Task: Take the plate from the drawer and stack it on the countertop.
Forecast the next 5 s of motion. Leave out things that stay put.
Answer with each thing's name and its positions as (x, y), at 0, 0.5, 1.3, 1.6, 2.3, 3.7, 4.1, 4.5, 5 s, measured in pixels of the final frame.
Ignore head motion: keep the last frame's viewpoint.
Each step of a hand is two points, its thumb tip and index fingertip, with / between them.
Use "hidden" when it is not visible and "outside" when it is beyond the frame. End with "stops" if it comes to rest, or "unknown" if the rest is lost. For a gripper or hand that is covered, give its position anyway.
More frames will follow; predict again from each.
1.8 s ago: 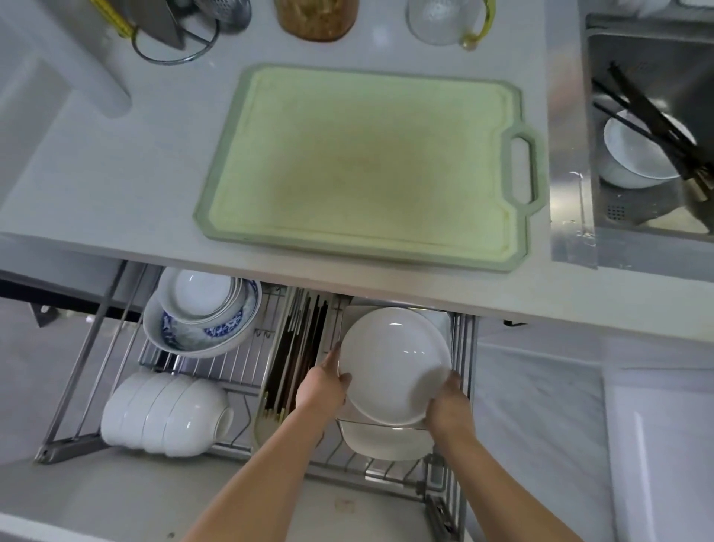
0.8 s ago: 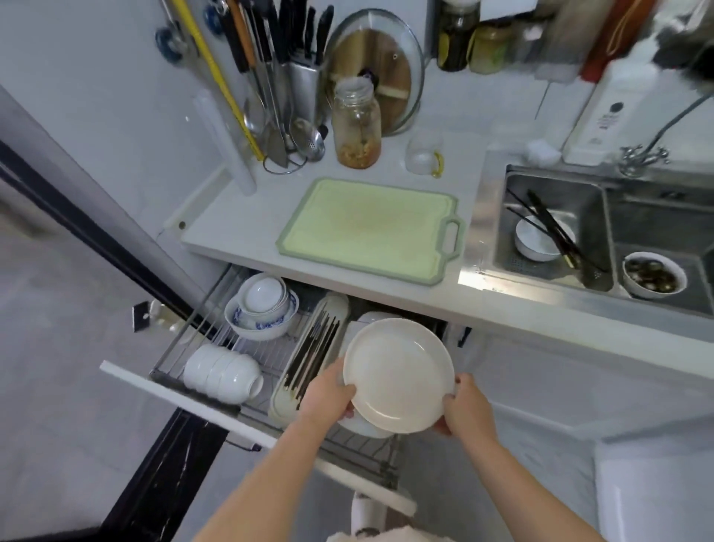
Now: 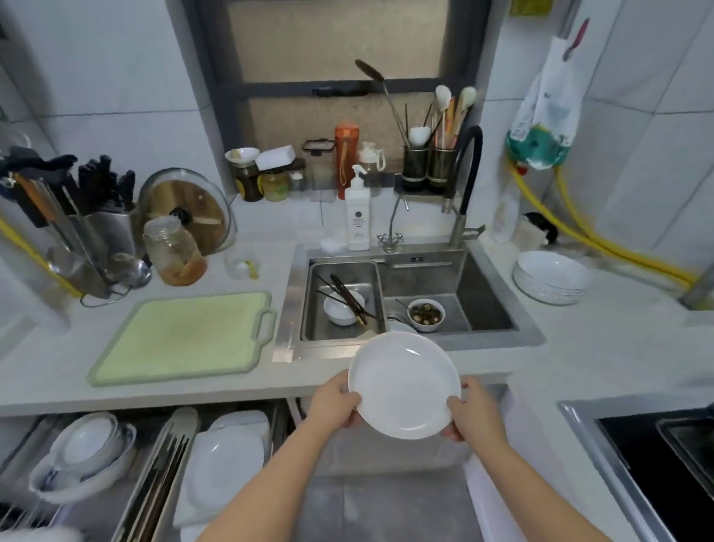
round white plate: (404, 384) (462, 320) (533, 256) (549, 250) (554, 261) (544, 265) (544, 265) (544, 265) hidden
left hand: (352, 401)/(362, 372) (417, 323)/(425, 305) (499, 256)/(493, 252) (516, 250)/(510, 246) (524, 259)/(517, 256) (465, 297)/(454, 305) (405, 354)/(396, 363) (345, 418)/(339, 429) (255, 500)/(252, 518)
right hand: (455, 402)/(453, 388) (511, 351)/(510, 338) (570, 274)/(572, 268) (585, 263)/(583, 258) (589, 275)/(583, 271) (508, 303)/(511, 303) (437, 353)/(439, 355) (391, 407)/(396, 412) (310, 482)/(319, 473)

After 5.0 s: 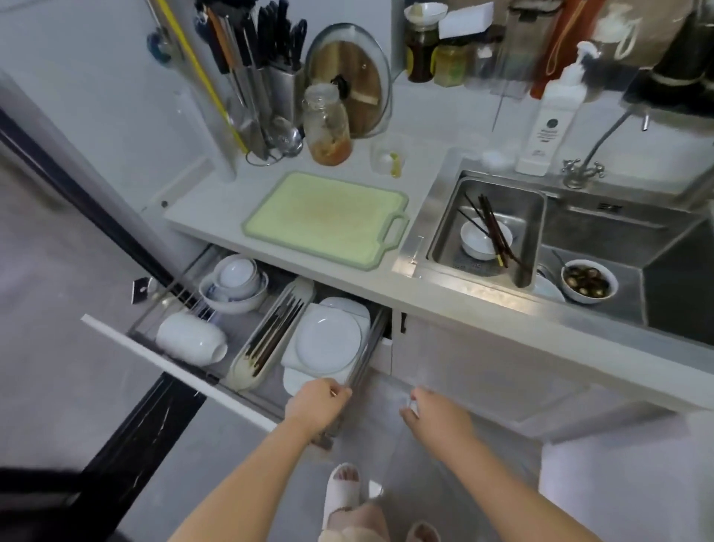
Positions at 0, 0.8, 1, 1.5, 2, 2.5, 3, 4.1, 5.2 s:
round white plate: (328, 340) (328, 340) (328, 340) (327, 338) (322, 338) (302, 328) (338, 357) (686, 361) outside
left hand: (350, 388)/(343, 399) (281, 345)/(281, 354) (291, 345)/(292, 346) (298, 346)/(296, 348) (289, 346)/(291, 341) (269, 339)/(268, 332) (296, 366)/(294, 362) (602, 342)/(605, 337) outside
right hand: (402, 400)/(412, 395) (307, 363)/(318, 372) (315, 365)/(325, 374) (327, 363)/(334, 362) (329, 365)/(336, 364) (316, 360)/(321, 355) (355, 401)/(363, 394) (711, 436)/outside outside

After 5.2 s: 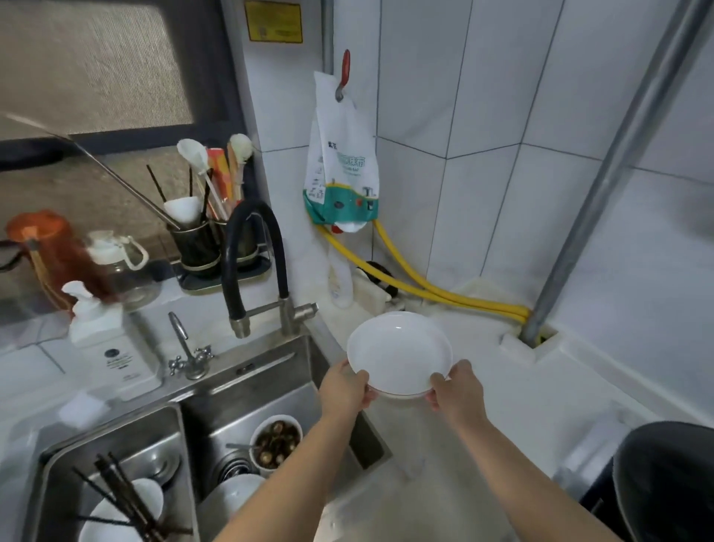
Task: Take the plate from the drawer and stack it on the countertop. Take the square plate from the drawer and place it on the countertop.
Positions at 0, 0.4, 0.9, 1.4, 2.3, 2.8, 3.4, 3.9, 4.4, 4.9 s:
round white plate: (399, 353) (405, 333) (407, 334) stops
left hand: (360, 375)/(349, 358) (372, 349)/(364, 336) (377, 350)/(375, 336) (379, 344)/(373, 338) (285, 507)/(274, 518) outside outside unknown
right hand: (438, 379)/(445, 376) (436, 351)/(445, 350) (436, 352)/(444, 354) (437, 357)/(442, 362) (326, 479)/(332, 467) outside outside outside outside outside

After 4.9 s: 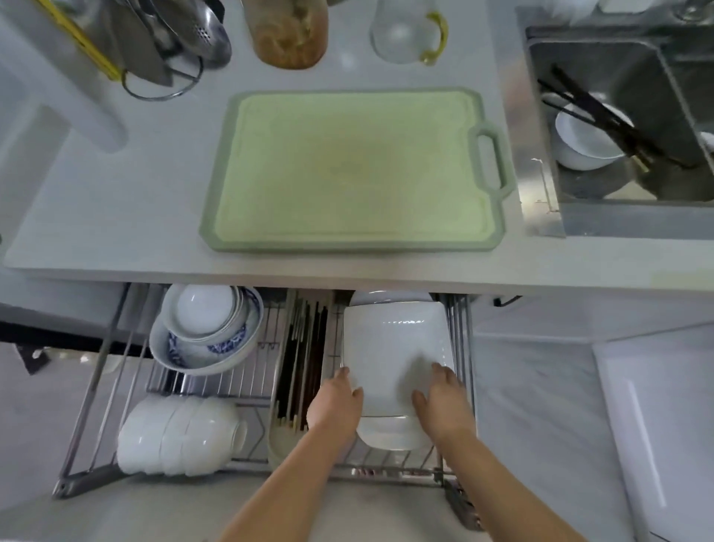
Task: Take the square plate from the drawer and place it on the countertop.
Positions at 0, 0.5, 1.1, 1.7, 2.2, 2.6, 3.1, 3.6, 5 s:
square white plate: (397, 358) (396, 359) (390, 366) (398, 392) (612, 411) outside outside outside outside
left hand: (355, 383)/(345, 362) (347, 370)/(338, 357) (331, 372)/(330, 358) (319, 404)/(318, 382) (500, 399)/(505, 377) outside outside outside outside
right hand: (419, 388)/(435, 359) (430, 383)/(442, 346) (431, 386)/(449, 355) (481, 409)/(475, 383) outside outside outside outside outside

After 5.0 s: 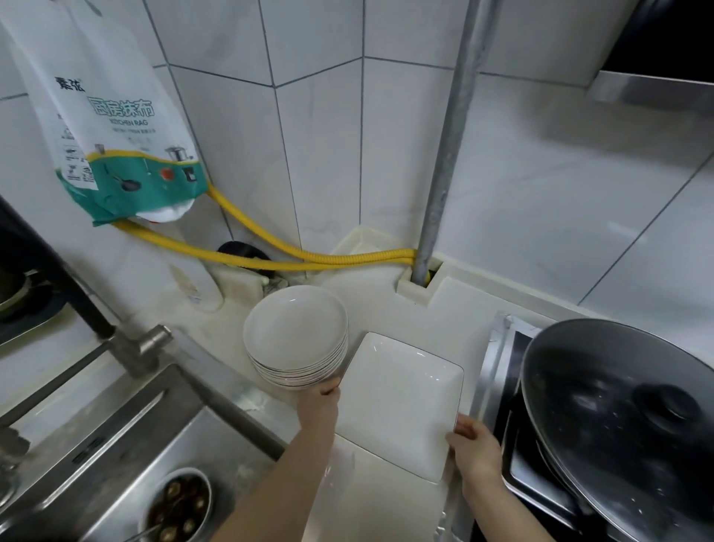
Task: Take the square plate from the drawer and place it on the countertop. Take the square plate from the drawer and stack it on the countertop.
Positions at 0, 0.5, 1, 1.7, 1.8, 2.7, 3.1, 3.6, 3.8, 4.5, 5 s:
left hand: (337, 392)/(338, 382) (325, 418)/(334, 412) outside outside outside unknown
right hand: (450, 443)/(446, 417) (439, 457)/(438, 441) outside outside outside unknown

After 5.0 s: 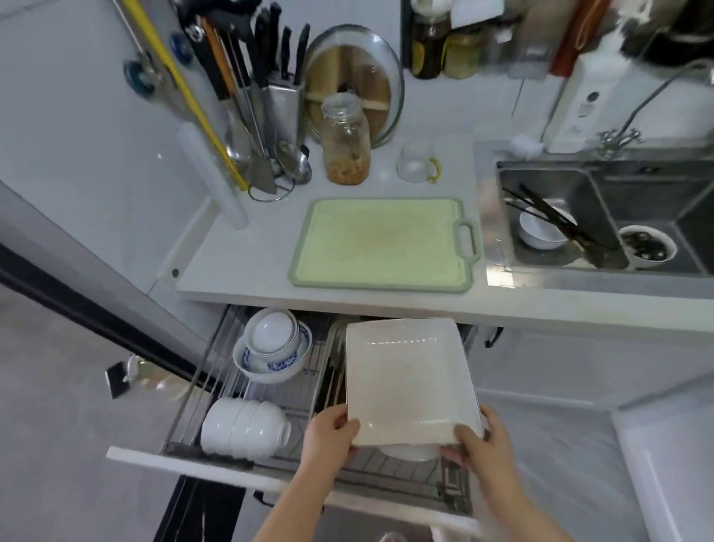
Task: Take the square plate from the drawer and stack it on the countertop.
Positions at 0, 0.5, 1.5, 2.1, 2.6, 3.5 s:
square white plate: (411, 381) (588, 354) outside outside outside outside
left hand: (355, 422)/(361, 412) (508, 384)/(518, 374) outside outside outside outside
right hand: (456, 430)/(463, 405) (680, 443)/(675, 409) outside outside outside outside

